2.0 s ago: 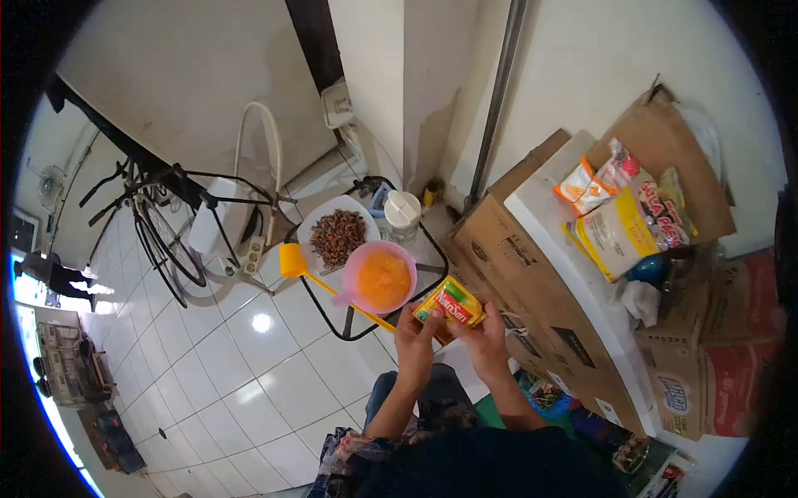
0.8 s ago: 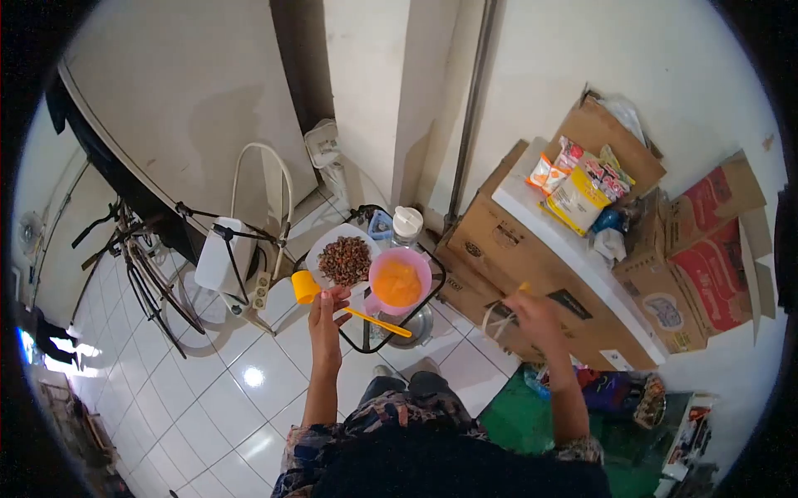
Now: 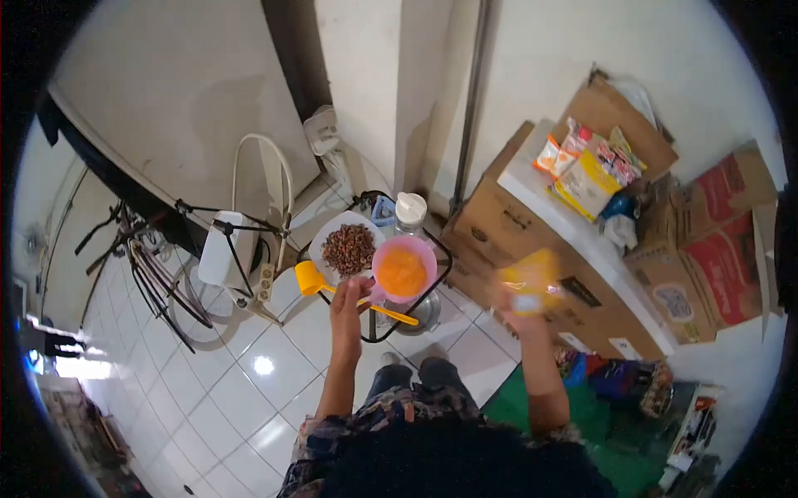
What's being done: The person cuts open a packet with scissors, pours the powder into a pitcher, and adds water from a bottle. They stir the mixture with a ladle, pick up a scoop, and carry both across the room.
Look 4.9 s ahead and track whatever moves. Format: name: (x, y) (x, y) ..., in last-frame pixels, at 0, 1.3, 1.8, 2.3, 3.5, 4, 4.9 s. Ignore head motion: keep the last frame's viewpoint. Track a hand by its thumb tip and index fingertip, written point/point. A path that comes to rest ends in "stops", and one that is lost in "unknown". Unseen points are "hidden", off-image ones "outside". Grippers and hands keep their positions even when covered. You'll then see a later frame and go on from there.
yellow NutriSari drink packets: (530, 280) (661, 489) outside outside outside outside outside
left hand: (355, 279)/(369, 278) (666, 451)/(665, 448) (677, 453)/(675, 453) (670, 480)/(667, 479) outside outside outside
right hand: (473, 286)/(474, 283) (664, 491)/(659, 492) outside outside outside outside outside

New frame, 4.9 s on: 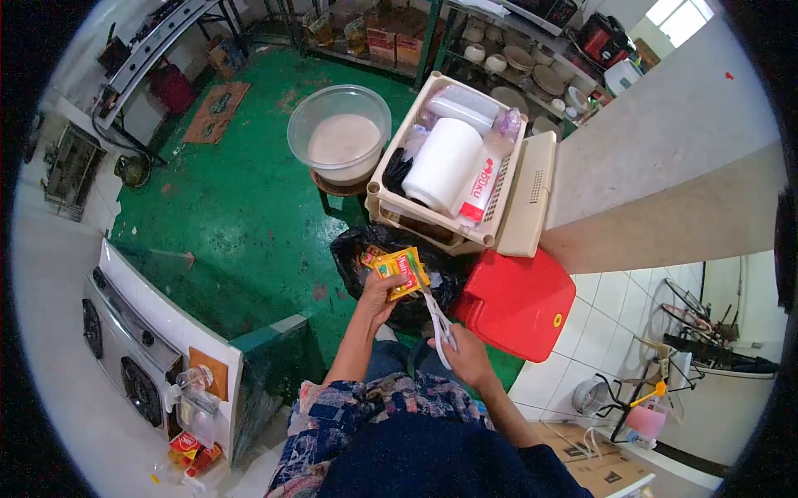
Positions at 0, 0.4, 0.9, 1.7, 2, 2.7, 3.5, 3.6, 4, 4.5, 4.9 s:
yellow NutriSari drink packets: (401, 273) (399, 273) (400, 275) (392, 274) (384, 278) (397, 272) (647, 394) (658, 409) (665, 430) (671, 439) (661, 431)
white-handled scissors: (434, 314) (431, 313) (431, 313) (416, 292) (411, 293) (486, 198) hidden hidden hidden hidden hidden
left hand: (407, 271)/(405, 256) (403, 274)/(405, 258) (405, 274)/(408, 261) (398, 272)/(399, 261) (390, 278)/(391, 271) (399, 265)/(400, 248) (650, 397)/(652, 380) (662, 406)/(663, 397) (668, 429)/(666, 427) (684, 409)/(682, 406) (687, 406)/(684, 403)
right hand: (435, 337)/(449, 335) (427, 338)/(451, 337) (427, 337)/(446, 329) (413, 304)/(429, 310) (410, 305)/(427, 308) (483, 208)/(498, 205) (642, 400)/(646, 392) (653, 413)/(654, 408) (660, 435)/(660, 432) (671, 443)/(669, 441) (661, 432)/(661, 435)

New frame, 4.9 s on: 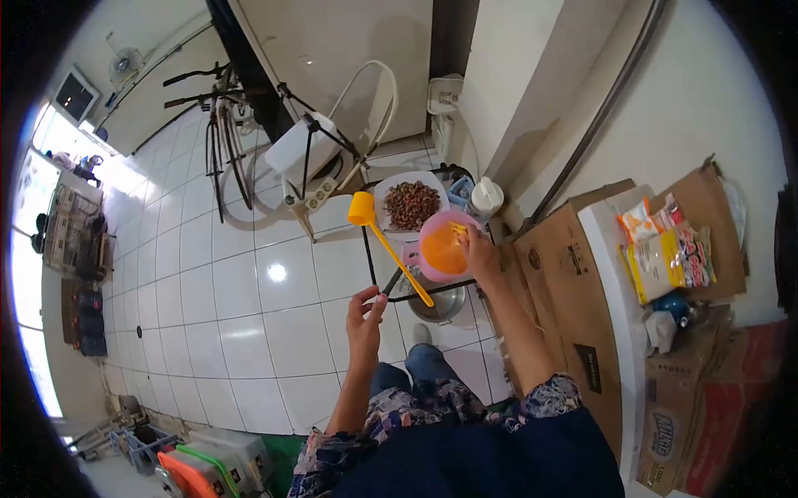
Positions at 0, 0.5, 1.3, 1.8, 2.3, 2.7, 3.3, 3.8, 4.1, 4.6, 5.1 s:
yellow NutriSari drink packets: (459, 233) (447, 223) (452, 241) (455, 236) (452, 243) (456, 238) (455, 238) (452, 230) (450, 236) (505, 295) outside
left hand: (381, 293)/(376, 287) (444, 220)/(446, 209) (449, 235)/(452, 234) (445, 232)/(451, 230) (446, 238)/(450, 237) (450, 232)/(452, 231) (450, 229)/(451, 230) (452, 228)/(453, 226) (448, 231)/(449, 229) (491, 314)/(493, 283) outside
right hand: (462, 235)/(467, 223) (456, 234)/(462, 227) (463, 253)/(465, 242) (464, 245)/(466, 237) (462, 249)/(464, 244) (469, 243)/(472, 240) (461, 247)/(466, 241) (464, 243)/(466, 241) (446, 248)/(452, 245) (509, 312)/(501, 306) outside

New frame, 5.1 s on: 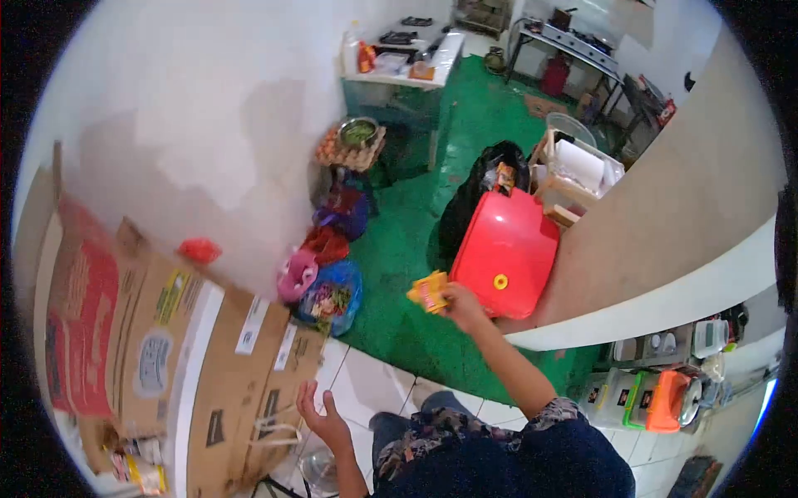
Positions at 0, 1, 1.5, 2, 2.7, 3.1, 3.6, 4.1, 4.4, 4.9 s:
left hand: (324, 390)/(312, 382) (369, 188)/(366, 186) (356, 348)/(353, 347) outside outside outside outside outside outside outside
right hand: (441, 290)/(437, 283) (485, 162)/(482, 166) (393, 317)/(387, 313) outside outside outside outside outside outside outside

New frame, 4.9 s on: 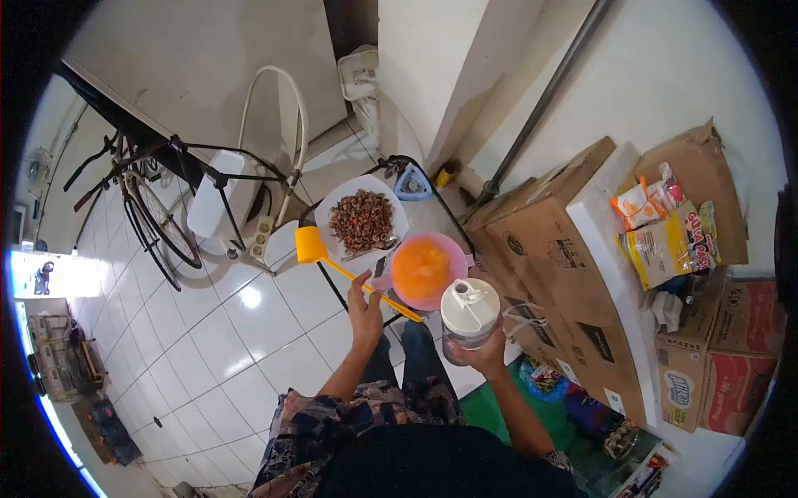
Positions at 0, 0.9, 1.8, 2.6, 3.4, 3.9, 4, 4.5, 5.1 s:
clear water bottle with white lid: (468, 324) (474, 354) (480, 350) (476, 348) (475, 317) (472, 311) (471, 310) (465, 325) (482, 348)
left hand: (377, 288)/(368, 271) (374, 284)/(365, 272) (390, 301)/(381, 295) stops
right hand: (452, 341)/(486, 298) (458, 359)/(489, 312) (463, 355)/(492, 311) (459, 359)/(484, 307) (454, 319)/(470, 272) (452, 312)/(463, 262) (451, 311)/(461, 262) (441, 328)/(456, 282) (458, 355)/(478, 302)

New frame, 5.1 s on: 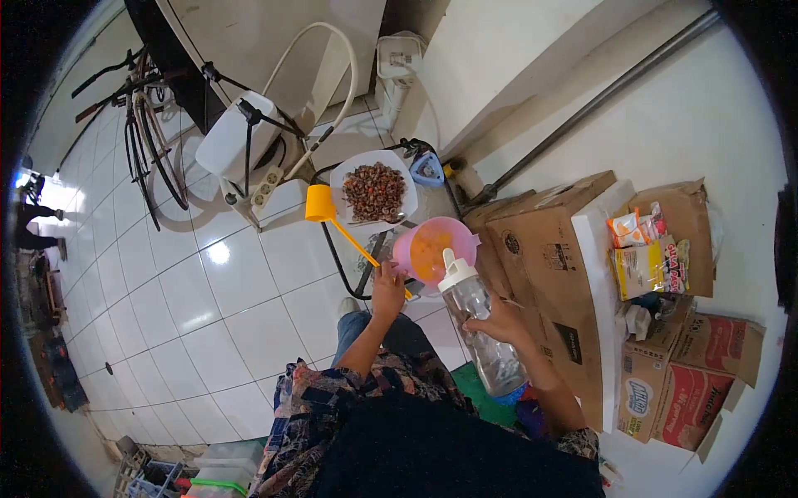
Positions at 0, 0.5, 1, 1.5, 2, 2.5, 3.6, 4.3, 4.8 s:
clear water bottle with white lid: (481, 325) (489, 324) (489, 322) (489, 320) (488, 318) (489, 315) (490, 316) (487, 310) (489, 305)
right hand: (466, 325)/(486, 281) (475, 321)/(491, 285) (475, 320)/(492, 285) (475, 319)/(491, 278) (476, 315)/(490, 276) (477, 313)/(491, 276) (479, 314)/(492, 275) (473, 311)/(488, 273) (477, 302)/(492, 266)

